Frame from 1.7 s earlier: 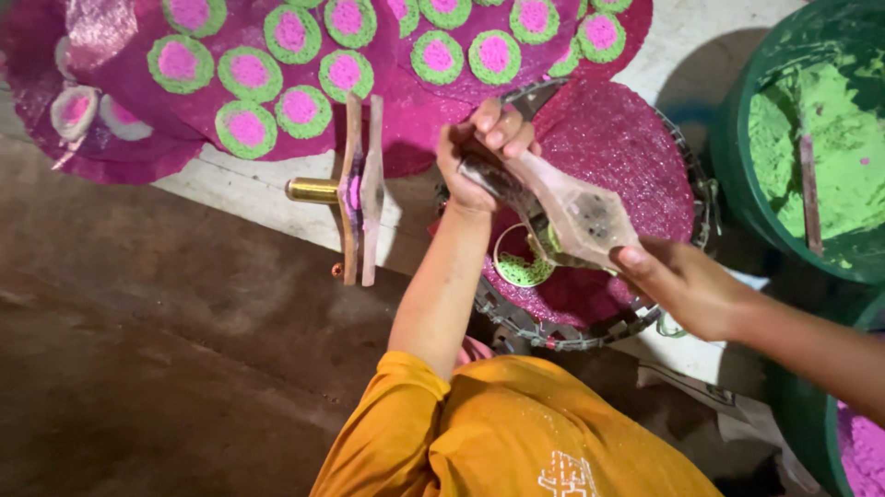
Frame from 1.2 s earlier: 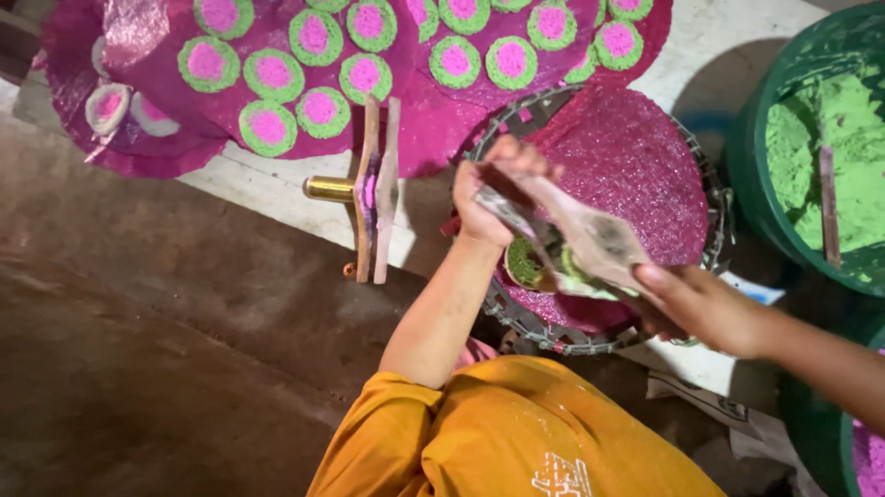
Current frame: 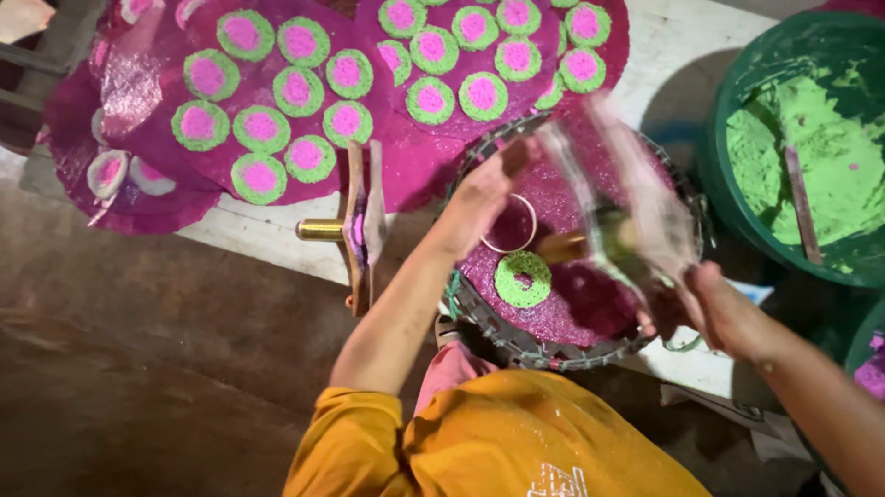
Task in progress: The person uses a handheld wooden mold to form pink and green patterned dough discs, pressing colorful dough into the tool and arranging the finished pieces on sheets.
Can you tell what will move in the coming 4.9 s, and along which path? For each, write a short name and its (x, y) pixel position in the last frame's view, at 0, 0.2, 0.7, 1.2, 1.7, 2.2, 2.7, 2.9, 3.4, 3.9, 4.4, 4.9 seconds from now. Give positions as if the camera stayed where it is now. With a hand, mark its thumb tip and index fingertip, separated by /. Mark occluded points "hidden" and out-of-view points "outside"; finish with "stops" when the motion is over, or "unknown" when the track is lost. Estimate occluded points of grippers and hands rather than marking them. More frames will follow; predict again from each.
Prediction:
wooden press with brass nozzle and green dough: (629, 232) (564, 223) (531, 203) (508, 193) (674, 167) (787, 233) (788, 249) (742, 249) (719, 236) (556, 225) (536, 218) (522, 211)
thin white ring mold: (507, 222) (500, 227) (500, 227) (500, 227) (506, 223) (557, 180) (605, 227) (605, 227) (527, 243) (517, 244) stops
left hand: (492, 182)/(520, 135) (423, 123)/(482, 125) (422, 135)/(444, 147) (407, 120)/(426, 136) (509, 240)/(521, 165) (533, 193)/(534, 119) (455, 197)/(455, 175) (474, 258)/(457, 223) (516, 272)/(516, 261) (465, 139)/(481, 159) (453, 149)/(462, 174) (449, 137)/(454, 161)
right hand: (706, 266)/(633, 286) (624, 221)/(606, 272) (578, 203)/(608, 255) (552, 204)/(575, 245) (743, 199)/(691, 243) (850, 308)/(736, 284) (837, 325)/(723, 301) (806, 311)/(697, 295) (781, 302)/(675, 302) (605, 222)/(613, 270) (578, 219)/(597, 250) (565, 217)/(574, 236)

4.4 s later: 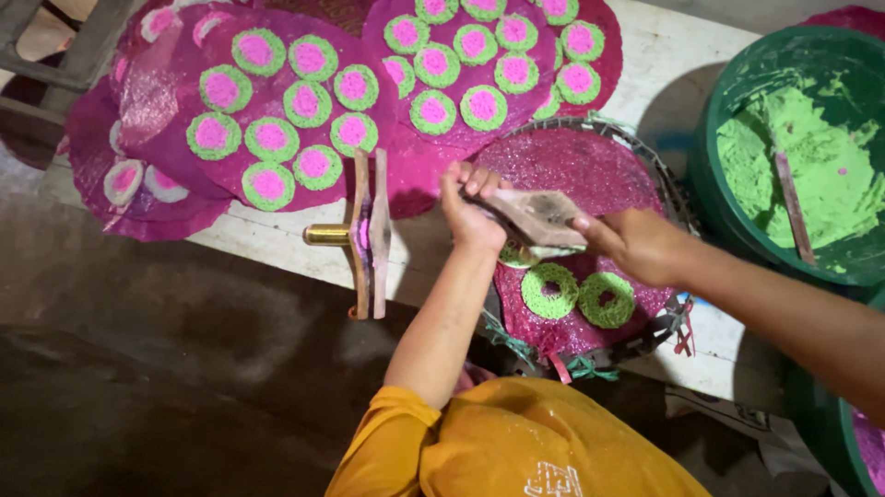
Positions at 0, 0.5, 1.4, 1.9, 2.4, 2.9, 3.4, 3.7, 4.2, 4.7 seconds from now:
wooden press with brass nozzle and green dough: (536, 221) (522, 215) (760, 229) (633, 286) (664, 469) (612, 389) (575, 244) (478, 229) (471, 237) (520, 168)
thin white ring mold: (517, 246) (517, 246) (525, 203) (539, 186) stops
wooden spatula with green dough: (791, 200) (791, 200) (791, 200) (791, 200) (791, 200) (791, 200) (815, 152) (784, 139) (769, 138) (761, 146)
left hand: (454, 158)/(463, 182) (449, 147)/(454, 169) (525, 245)/(517, 158) (615, 317)/(619, 273) (582, 421)/(606, 418) (524, 352)/(553, 326) (586, 296)/(585, 288) (510, 275)/(499, 257) (503, 270)/(491, 249) (545, 210)/(544, 208)
right hand: (577, 220)/(598, 251) (565, 219)/(575, 238) (813, 295)/(717, 300) (692, 364)/(708, 332) outside outside (826, 189)/(867, 152) (823, 175)/(827, 155) (793, 151)/(793, 152) (732, 179)/(722, 168)

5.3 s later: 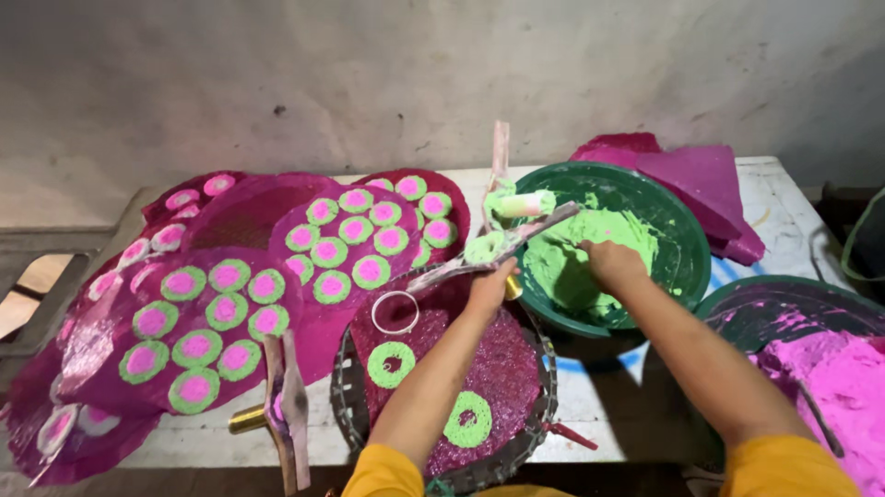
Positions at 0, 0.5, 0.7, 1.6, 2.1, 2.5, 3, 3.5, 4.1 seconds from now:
wooden press with brass nozzle and green dough: (498, 232) (505, 226) (518, 220) (440, 312) (375, 330) (367, 325) (360, 333) (356, 298) (366, 290)
wooden spatula with green dough: (581, 251) (575, 274) (633, 274) (568, 307) (496, 323) (490, 292) (481, 307) (413, 292) (434, 348)
left hand: (513, 260)/(513, 258) (531, 253)/(534, 253) (539, 244)/(540, 246) (448, 323)/(436, 296) (401, 336)/(377, 279) (384, 329)/(352, 275) (380, 328)/(346, 282) (363, 305)/(347, 290) (386, 292)/(354, 253)
right hand: (595, 262)/(582, 249) (588, 290)/(568, 274) (660, 285)/(631, 272) (516, 334)/(475, 312) (443, 344)/(426, 326) (437, 331)/(423, 319) (429, 342)/(409, 321) (440, 329)/(415, 291) (444, 359)/(431, 326)

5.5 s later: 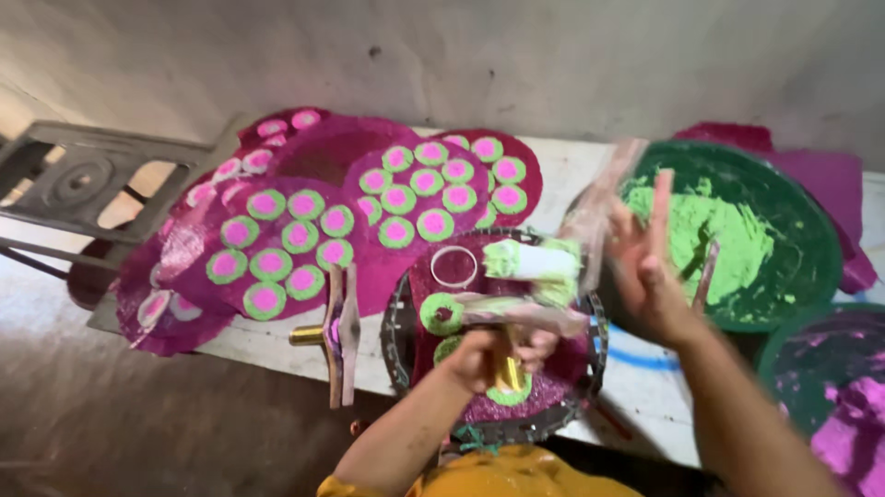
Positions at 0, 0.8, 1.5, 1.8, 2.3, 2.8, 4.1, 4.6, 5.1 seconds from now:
wooden press with brass nozzle and green dough: (532, 293) (509, 366) (637, 339) (613, 330) (589, 328) (584, 334) (466, 308) (460, 316) (561, 278)
thin white ring mold: (454, 265) (454, 265) (454, 265) (454, 265) (454, 265) (440, 333) (446, 336) stops
round woven tray lined with magenta mesh: (494, 335) (494, 335) (505, 332) (509, 328) (511, 318) stops
left hand: (508, 349)/(550, 326) (518, 406)/(524, 368) (406, 320)/(403, 308) (460, 408)/(444, 385) (440, 392)/(427, 334) (461, 382)/(445, 311) (377, 273)/(397, 267) (378, 268)/(395, 272) (457, 348)/(445, 287)
right hand: (639, 259)/(663, 184) (543, 399)/(545, 303) (613, 427)/(613, 379) (599, 417)/(599, 363) (571, 406)/(564, 357) (577, 414)/(577, 364) (499, 311)/(540, 354) (495, 318)/(526, 363) (613, 296)/(594, 326)

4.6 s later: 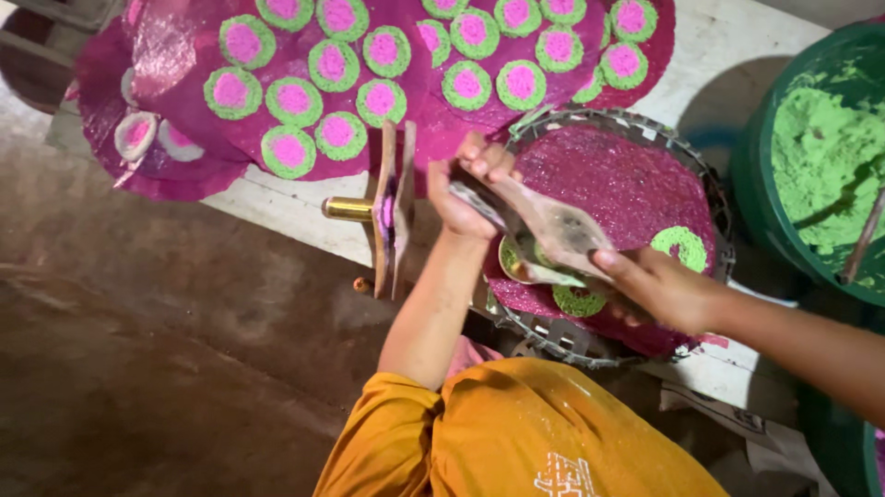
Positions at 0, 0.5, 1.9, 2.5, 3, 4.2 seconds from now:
wooden press with brass nozzle and green dough: (550, 237) (681, 202) (561, 169) (551, 155) (678, 147) (782, 241)
thin white ring mold: (526, 257) (527, 250) (546, 194) stops
left hand: (444, 152)/(469, 162) (527, 267)/(526, 188) (451, 77)/(486, 100) (463, 67)/(481, 94) (554, 132)/(551, 123) (558, 223)/(566, 181)
right hand: (599, 251)/(615, 303) (761, 247)/(697, 265) (611, 183)/(627, 239) (593, 175)/(608, 215) (735, 175)/(717, 220) (816, 306)/(731, 283)

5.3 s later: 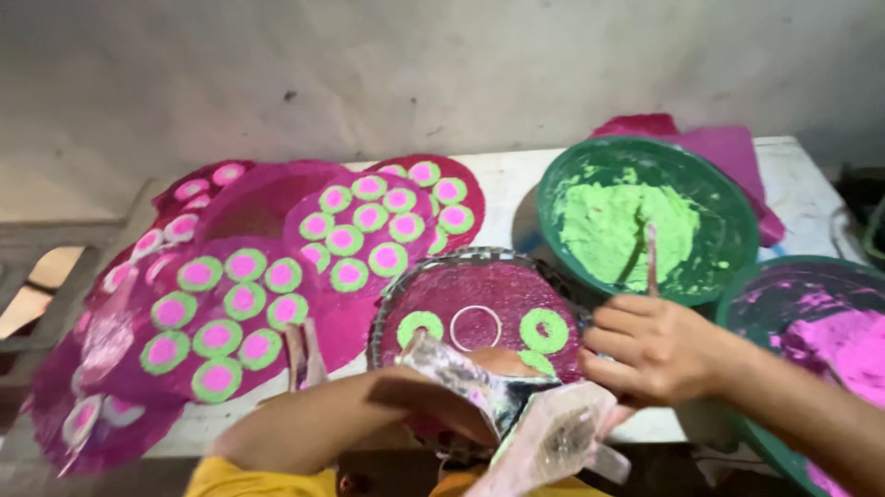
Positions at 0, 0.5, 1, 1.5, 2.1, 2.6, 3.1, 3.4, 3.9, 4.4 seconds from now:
wooden press with brass nozzle and green dough: (532, 421) (559, 450) (556, 321) (460, 326) (493, 302) (555, 208) (512, 259) (472, 286) (419, 313) (388, 320)
wooden spatula with green dough: (651, 255) (651, 255) (651, 255) (685, 194) (609, 227) (613, 246) (628, 250) (577, 252) (531, 293) (555, 272)
left hand: (604, 457)/(600, 445) (493, 425)/(525, 405) (564, 366)/(579, 355) (490, 354)/(489, 343) (523, 327)/(517, 317) (572, 229)/(579, 236) (531, 271)/(513, 241) (493, 313)/(474, 289) (429, 322)/(422, 298) (406, 324)/(376, 278)
right hand: (595, 443)/(584, 365) (684, 474)/(691, 456) (642, 237)/(646, 202) (694, 207)/(682, 195) (609, 229)/(612, 229) (629, 257)/(607, 244) (650, 255)/(626, 252) (548, 285)/(531, 277) (496, 326)/(478, 312) (518, 300)/(482, 287)

